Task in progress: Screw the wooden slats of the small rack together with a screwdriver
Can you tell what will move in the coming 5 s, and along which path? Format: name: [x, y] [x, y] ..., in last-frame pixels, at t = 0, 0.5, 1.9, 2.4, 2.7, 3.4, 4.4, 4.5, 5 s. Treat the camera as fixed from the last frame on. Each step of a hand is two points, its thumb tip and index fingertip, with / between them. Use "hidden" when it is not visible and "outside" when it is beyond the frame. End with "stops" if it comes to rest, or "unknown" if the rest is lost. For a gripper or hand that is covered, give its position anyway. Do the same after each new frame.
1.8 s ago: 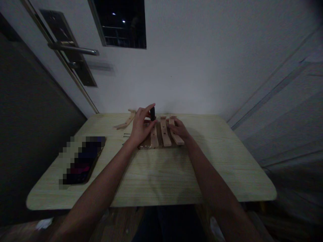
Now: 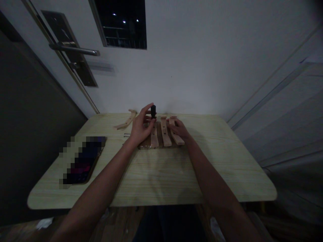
black-handled screwdriver: [153, 114] [145, 115] [151, 123] [161, 117] [167, 113] [171, 116] stops
small metal screw: [127, 134] [127, 134] [127, 134] [127, 134] hidden hidden [150, 116] [154, 117] [157, 125]
left hand: [155, 120]/[153, 104] [149, 116]/[149, 114] [155, 123]/[156, 120] [160, 122]/[161, 116] [147, 112]/[150, 115] [129, 130]/[132, 130] [148, 117]/[150, 116] [152, 119]/[154, 118] [157, 123]/[159, 121]
right hand: [166, 124]/[167, 122] [168, 125]/[168, 123] [182, 113]/[180, 114] [159, 123]/[159, 111] [165, 116]/[164, 113] [171, 113]/[173, 115] [170, 114]/[172, 115] [171, 114]/[173, 114] [173, 112]/[174, 116]

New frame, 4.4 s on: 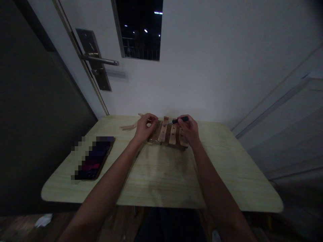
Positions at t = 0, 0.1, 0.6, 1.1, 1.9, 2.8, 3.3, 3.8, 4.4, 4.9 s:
black-handled screwdriver: [178, 120] [179, 120] [179, 122] [179, 122] [178, 122] [176, 120] [175, 120] [174, 121] [172, 120] [168, 119]
small metal screw: [158, 120] [162, 121] [165, 128] [164, 130] [164, 131] stops
left hand: [156, 120]/[158, 120] [159, 122]/[162, 122] [164, 127]/[166, 125] [165, 130]/[165, 129] [164, 131]/[165, 131] [163, 132]/[163, 133] stops
right hand: [178, 119]/[179, 120] [179, 119]/[180, 119] [181, 117]/[181, 121] [180, 117]/[181, 121] [178, 119]/[179, 120] [175, 121]/[177, 120] [173, 123]/[173, 120] [172, 123]/[172, 121] [171, 122]/[171, 121] [167, 118]/[165, 108]

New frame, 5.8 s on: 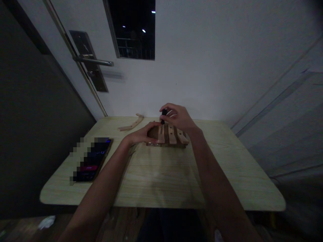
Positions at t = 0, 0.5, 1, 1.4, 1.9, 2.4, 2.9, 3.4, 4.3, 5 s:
black-handled screwdriver: [164, 117] [166, 113] [166, 110] [167, 110] [167, 110] [163, 111] [166, 111] [164, 112] [164, 112] [167, 112]
small wooden slatted rack: [166, 134] [167, 129] stops
left hand: [157, 143]/[162, 126] [161, 138]/[162, 122] stops
right hand: [160, 117]/[160, 113] [163, 111]/[161, 107] [165, 107]/[163, 101] [167, 109]/[162, 103] [167, 109]/[162, 104] [163, 109]/[158, 105] [164, 109]/[162, 104] [162, 110]/[159, 107] [162, 110]/[160, 106] [164, 110]/[164, 103]

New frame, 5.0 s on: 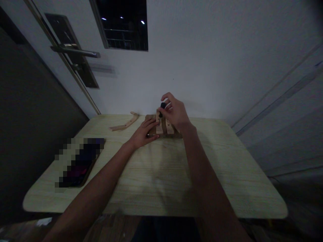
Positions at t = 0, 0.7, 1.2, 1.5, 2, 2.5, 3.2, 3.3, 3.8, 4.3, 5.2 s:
right hand: [159, 109]/[159, 101] [159, 110]/[155, 105] [159, 111]/[155, 103] [159, 109]/[155, 104] [157, 110]/[157, 108] [159, 109]/[153, 104] [160, 109]/[154, 102] [159, 110]/[155, 103] [162, 109]/[155, 102] [160, 109]/[157, 105] [162, 107]/[158, 105]

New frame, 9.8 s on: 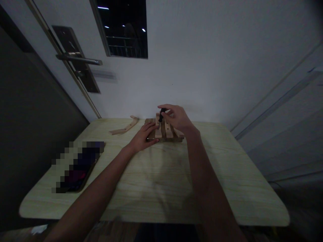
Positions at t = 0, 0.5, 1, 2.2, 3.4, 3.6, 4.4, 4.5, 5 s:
right hand: [161, 114]/[157, 108] [159, 113]/[156, 109] [157, 116]/[152, 110] [158, 115]/[156, 110] [161, 116]/[152, 112] [161, 117]/[151, 111] [159, 116]/[150, 111] [159, 116]/[151, 111] [156, 116]/[158, 114]

